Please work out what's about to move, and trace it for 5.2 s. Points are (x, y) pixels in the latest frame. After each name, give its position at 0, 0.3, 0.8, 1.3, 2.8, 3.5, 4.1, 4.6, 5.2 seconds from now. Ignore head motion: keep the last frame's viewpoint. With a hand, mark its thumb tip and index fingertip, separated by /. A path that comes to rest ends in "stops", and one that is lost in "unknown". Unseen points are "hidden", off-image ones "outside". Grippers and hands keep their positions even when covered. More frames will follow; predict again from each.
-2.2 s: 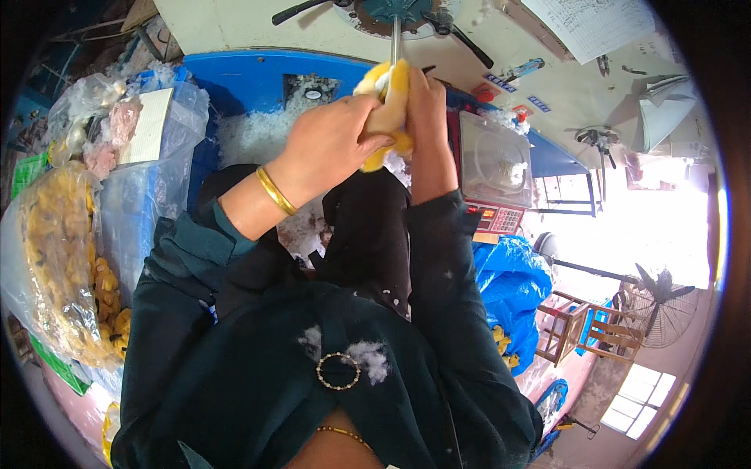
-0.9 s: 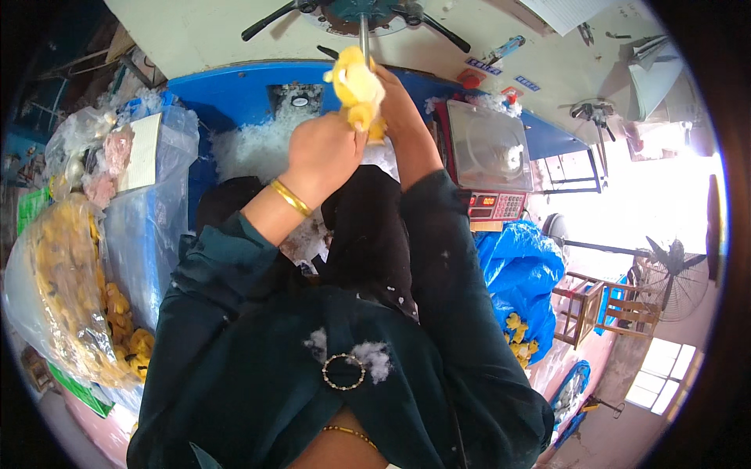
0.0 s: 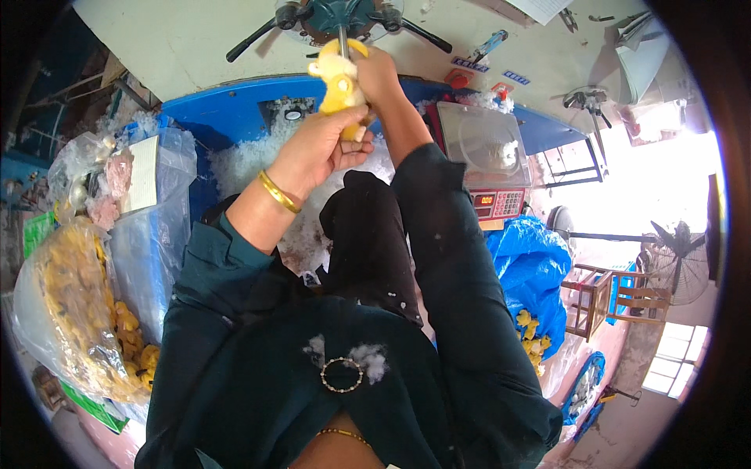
yellow plush toy: (339, 86) (342, 117) (337, 116) (342, 123) (348, 146) (348, 174) (486, 158) (476, 157) hidden
left hand: (362, 108)/(369, 121) (342, 134)/(336, 155) (309, 108)/(305, 123) (313, 123)/(320, 131) (346, 115)/(364, 133) (344, 159)/(360, 170) (307, 204)/(322, 216) (297, 217)/(309, 227) (153, 316)/(136, 322)
right hand: (350, 53)/(346, 56) (359, 79)/(343, 88) (367, 80)/(350, 92) (373, 85)/(356, 89) (358, 88)/(332, 95) (377, 124)/(359, 133) (494, 200)/(503, 200) (484, 181)/(490, 163) (509, 241)/(510, 241)

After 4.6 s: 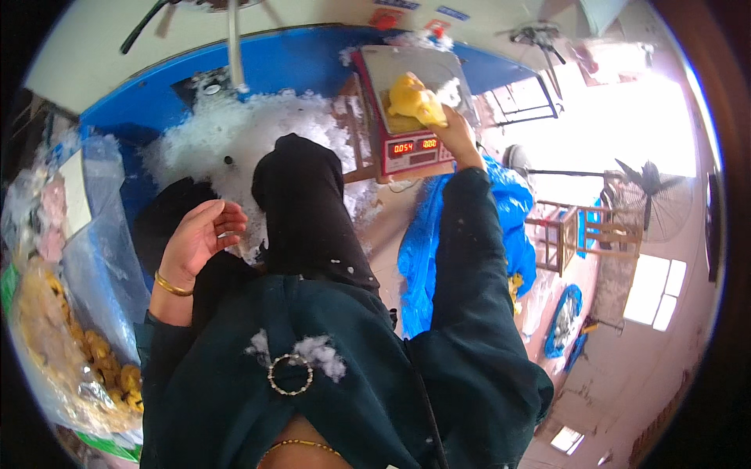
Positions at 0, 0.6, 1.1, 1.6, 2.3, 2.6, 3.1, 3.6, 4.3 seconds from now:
yellow plush toy: hidden (100, 349) (97, 298) (163, 198) (243, 224) (250, 183) (261, 95) (240, 84) (252, 125)
left hand: (218, 200)/(234, 208) (121, 336)/(109, 347) (93, 303)/(91, 301) (131, 226)/(133, 195) (232, 226)/(232, 207) (243, 211)/(244, 192) (222, 86)/(229, 74) (243, 67)/(218, 83) (255, 60)/(242, 73)
right hand: (425, 124)/(430, 105) (462, 184)/(464, 184) (410, 150)/(411, 138) (192, 198)/(179, 169) (263, 229)/(263, 210) (272, 173)/(270, 162) (289, 89)/(300, 80) (240, 102)/(262, 90) (245, 107)/(271, 96)

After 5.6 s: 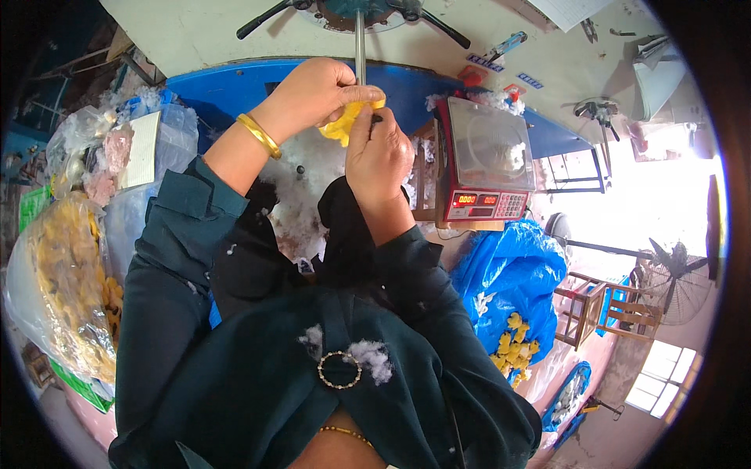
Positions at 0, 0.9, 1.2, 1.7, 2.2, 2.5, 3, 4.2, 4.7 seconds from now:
yellow plush toy: (347, 120) (346, 114) (347, 128) (355, 111) (351, 90) (353, 74) (356, 69) (344, 93) (350, 112)
left hand: (381, 94)/(347, 110) (337, 142)/(322, 115) (341, 170)/(324, 145) (370, 138)/(352, 156) (344, 130)/(341, 119) (340, 116)/(340, 106) (382, 88)/(382, 92) (328, 93)/(333, 90) (338, 121)/(340, 117)
right hand: (357, 112)/(370, 122) (386, 93)/(363, 111) (360, 122)/(356, 123) (367, 81)/(347, 80) (345, 65)/(339, 57) (350, 53)/(343, 46) (357, 31)/(351, 34) (379, 71)/(360, 66) (379, 78)/(363, 81)

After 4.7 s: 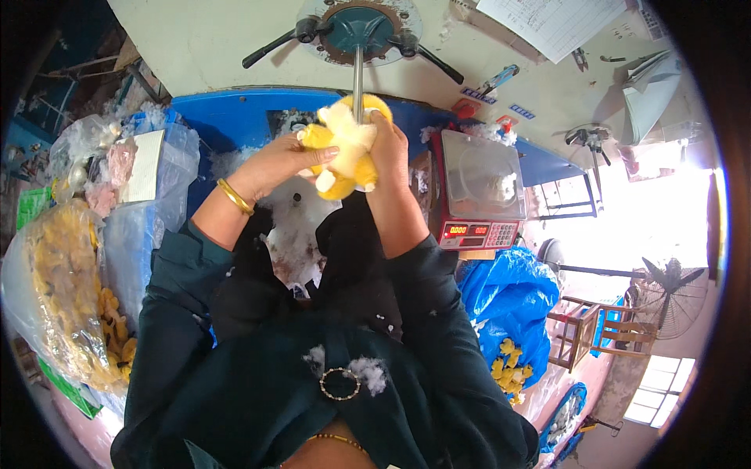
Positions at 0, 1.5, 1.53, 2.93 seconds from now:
yellow plush toy: (346, 145) (346, 162) (346, 163) (478, 185)
left hand: (334, 155)/(337, 150) (354, 141)/(366, 139) (354, 142)/(366, 140) (296, 240)/(306, 249)
right hand: (375, 113)/(360, 115) (375, 107)/(346, 110) (375, 108)/(347, 111) (499, 204)/(524, 178)

